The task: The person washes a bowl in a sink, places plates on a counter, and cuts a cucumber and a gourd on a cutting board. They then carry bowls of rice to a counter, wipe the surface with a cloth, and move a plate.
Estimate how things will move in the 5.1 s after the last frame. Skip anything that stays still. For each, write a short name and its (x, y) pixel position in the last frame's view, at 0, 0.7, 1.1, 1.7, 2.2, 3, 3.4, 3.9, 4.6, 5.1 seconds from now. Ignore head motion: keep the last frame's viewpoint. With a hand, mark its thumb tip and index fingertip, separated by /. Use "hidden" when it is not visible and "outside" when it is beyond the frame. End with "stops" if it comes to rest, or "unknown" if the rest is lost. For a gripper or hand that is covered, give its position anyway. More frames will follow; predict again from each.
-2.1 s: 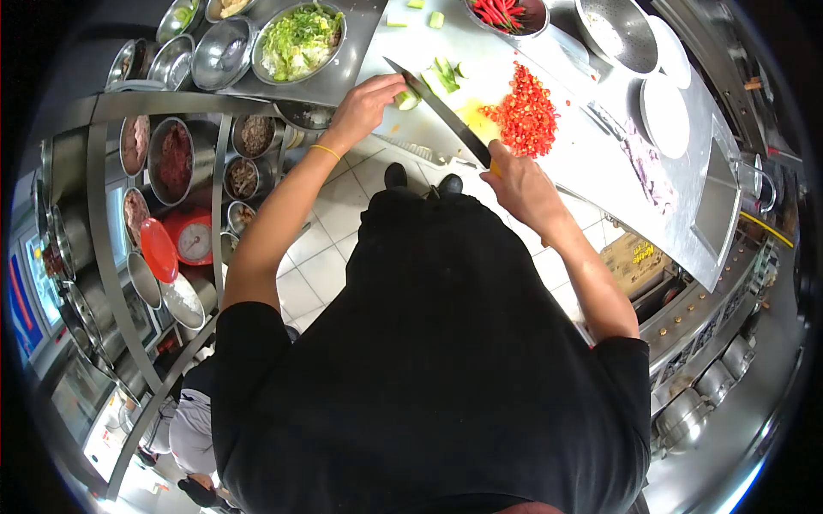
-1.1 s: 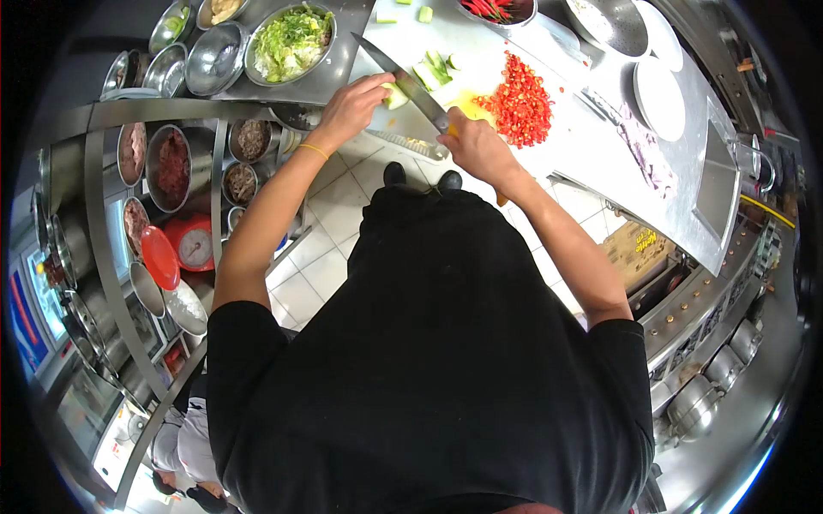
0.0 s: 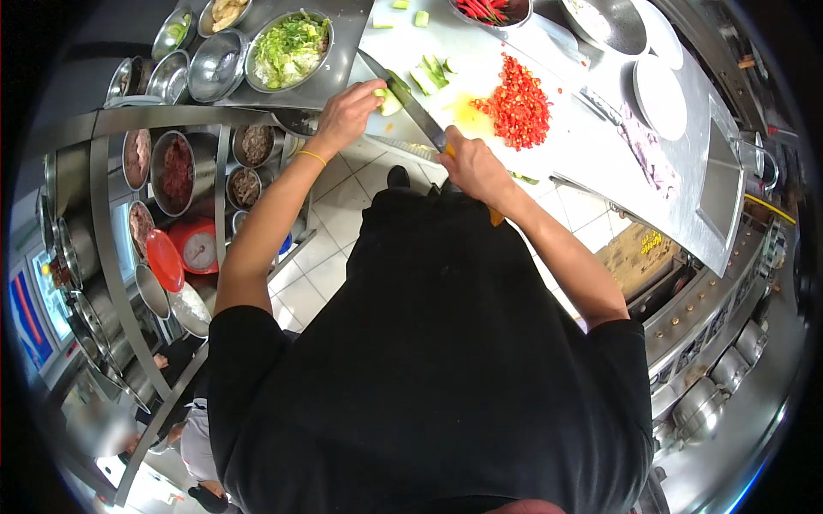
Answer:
knife with yellow handle: (426, 122) (447, 119) (452, 142) (447, 133) (466, 158) (537, 154) (529, 168) (465, 90) (463, 70) (463, 70)
peeled cucumber chunks: (401, 14) (401, 14) (401, 14) (401, 14) (401, 14) (407, 10) (419, 14) (395, 17) (350, 90) (344, 203)
green cucumber peel strips: (430, 75) (430, 75) (430, 75) (430, 75) (430, 75) (430, 75) (430, 75) (430, 75) (412, 81) (415, 98)
left hand: (373, 98)/(378, 96) (370, 104)/(381, 92) (375, 99)/(379, 84) (373, 103)/(373, 91) (375, 105)/(371, 90) (419, 10)/outside (429, 17)/(422, 3) (402, 21)/(399, 10) (361, 83)/(356, 84) (336, 180)/(336, 180)
right hand: (444, 155)/(457, 143) (459, 154)/(473, 146) (480, 191)/(493, 182) (471, 179)/(483, 168) (490, 192)/(503, 181) (545, 194)/(550, 197) (529, 206)/(538, 210) (466, 144)/(479, 123) (388, 86)/(396, 43) (406, 98)/(397, 66)

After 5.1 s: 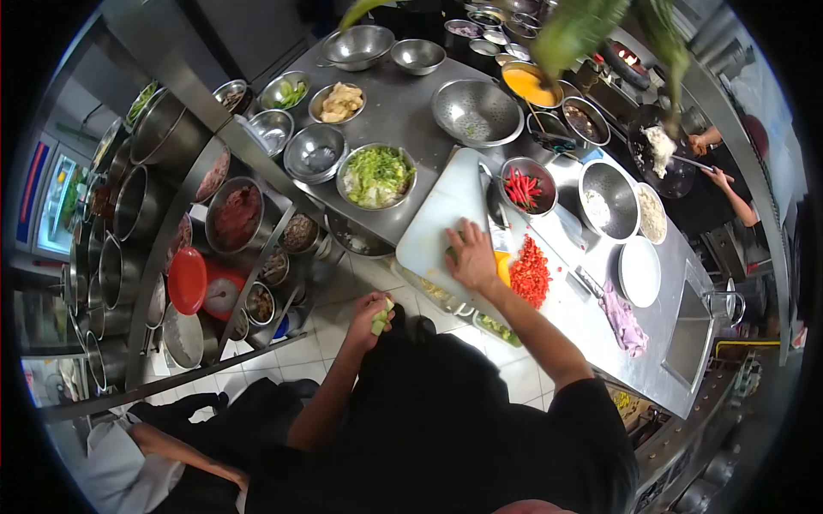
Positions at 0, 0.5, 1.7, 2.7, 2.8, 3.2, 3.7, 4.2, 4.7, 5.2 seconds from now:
peeled cucumber chunks: (381, 317) (421, 309) (647, 424) (683, 407) (681, 410) (643, 454) (544, 483) outside (247, 509) (183, 466)
green cucumber peel strips: (454, 254) (462, 236) (644, 438) hidden hidden hidden hidden hidden hidden hidden
left hand: (384, 297)/(383, 298) (420, 289)/(421, 286) (654, 418)/(650, 422) (683, 397)/(681, 398) (680, 401)/(679, 402) (640, 449)/(640, 447) (530, 478)/(536, 475) outside (234, 502)/(239, 500) (176, 461)/(180, 459)
right hand: (450, 253)/(452, 226) (471, 241)/(468, 224) (665, 443)/(668, 434) (716, 367)/(714, 363) (707, 365)/(705, 361) (695, 372)/(691, 370) (609, 422)/(606, 418) (439, 427)/(431, 426) unknown

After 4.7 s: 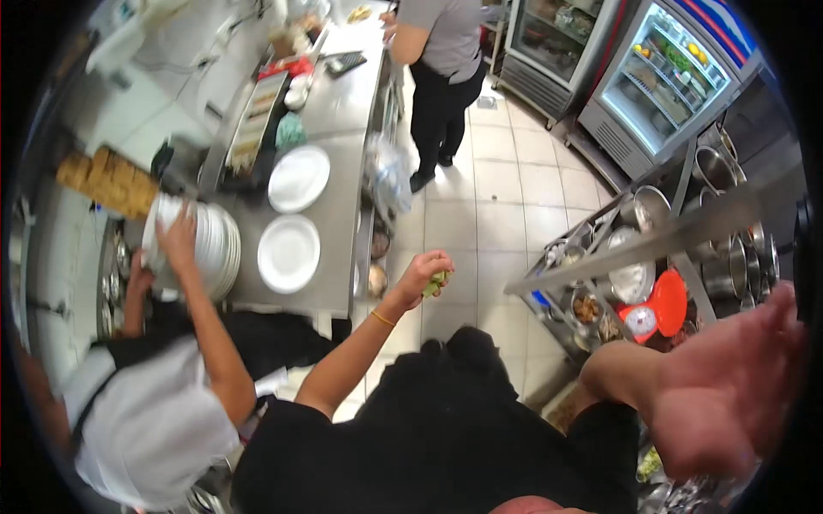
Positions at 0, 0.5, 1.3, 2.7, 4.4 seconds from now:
peeled cucumber chunks: (435, 281) (461, 146) (628, 90) (755, 300) hidden
left hand: (447, 261)/(448, 270) (466, 132)/(469, 142) (636, 94)/(635, 95) (757, 303)/(756, 305) (732, 367)/(730, 367)

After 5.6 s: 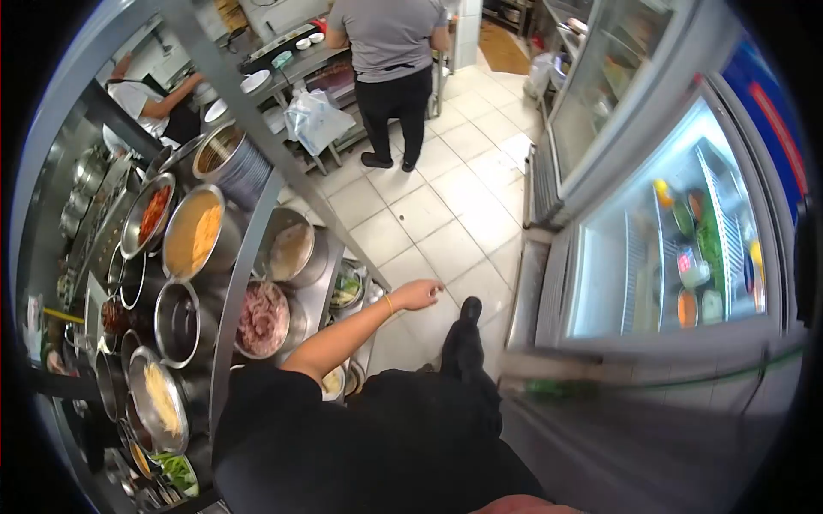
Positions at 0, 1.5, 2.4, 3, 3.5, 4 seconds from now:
left hand: (432, 300)/(438, 289) (221, 223)/(223, 226) (154, 285)/(155, 286) (103, 317)/(104, 318) (105, 308)/(106, 307) (103, 307)/(104, 308)
right hand: (496, 413)/(492, 412) (278, 160)/(279, 163) (111, 289)/(111, 292) (95, 330)/(96, 333) stops

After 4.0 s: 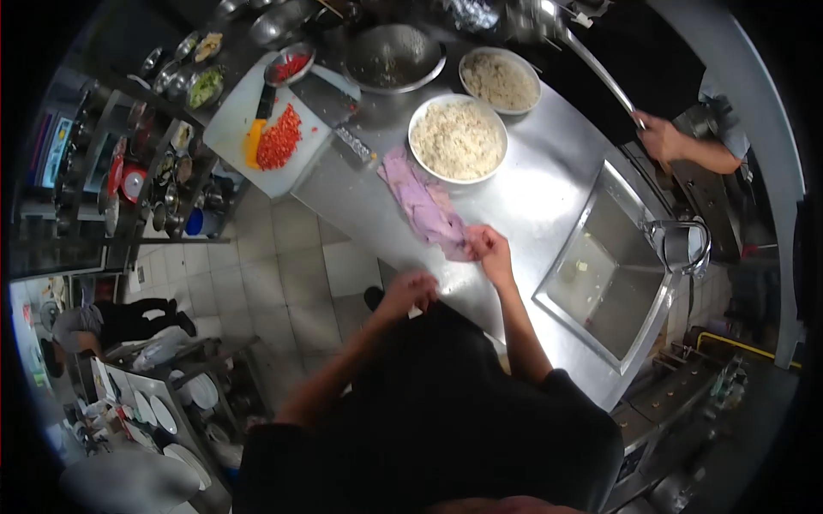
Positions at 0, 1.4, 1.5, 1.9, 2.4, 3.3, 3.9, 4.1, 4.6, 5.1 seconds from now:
large white bowl of fried rice: (458, 139) (347, 174) (285, 206) (186, 352) (179, 412) (155, 401) (133, 386) (128, 382) (130, 387) (131, 393)
white bowl of fried rice: (499, 81) (501, 81) (464, 90) (215, 238) (123, 340) (120, 399) (120, 399) (120, 399) (122, 395) (122, 392)
left hand: (428, 281)/(433, 280) (346, 222)/(353, 208) (298, 251)/(300, 235) (212, 365)/(211, 361) (196, 412)/(196, 412) (153, 383)/(159, 389) (140, 378)/(143, 380) (137, 375)/(138, 376) stops
right hand: (473, 231)/(467, 226) (524, 110)/(524, 118) (501, 124)/(508, 131) (259, 241)/(264, 239) (133, 317)/(133, 315) (136, 397)/(138, 392) (125, 394)/(129, 391) (117, 374)/(121, 371) (120, 379)/(124, 380) (119, 379)/(123, 379)

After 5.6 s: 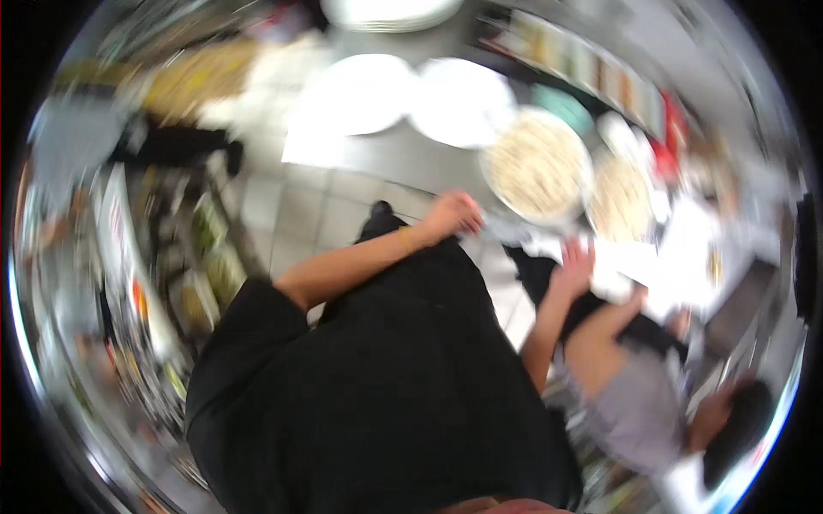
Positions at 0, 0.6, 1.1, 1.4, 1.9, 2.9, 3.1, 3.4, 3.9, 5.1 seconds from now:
pink cloth: hidden (117, 239) (117, 239) (117, 239) (117, 239) (117, 239) (117, 239) (117, 241) (142, 250) (134, 231)
left hand: (474, 211)/(471, 215) (282, 262)/(286, 256) (254, 305)/(257, 304) (220, 316)/(221, 315) (256, 335)/(257, 332) (231, 324)/(231, 321) (213, 313)/(214, 309) (193, 278)/(197, 277) (185, 263)/(188, 263) (175, 257)/(177, 259)
right hand: (587, 255)/(580, 241) (391, 199)/(394, 205) (239, 190)/(241, 190) (148, 334)/(144, 337) (159, 342)/(158, 350) (113, 300)/(111, 302) (83, 256)/(80, 256) (104, 226)/(100, 235) (130, 252)/(128, 263) (122, 229)/(121, 239)

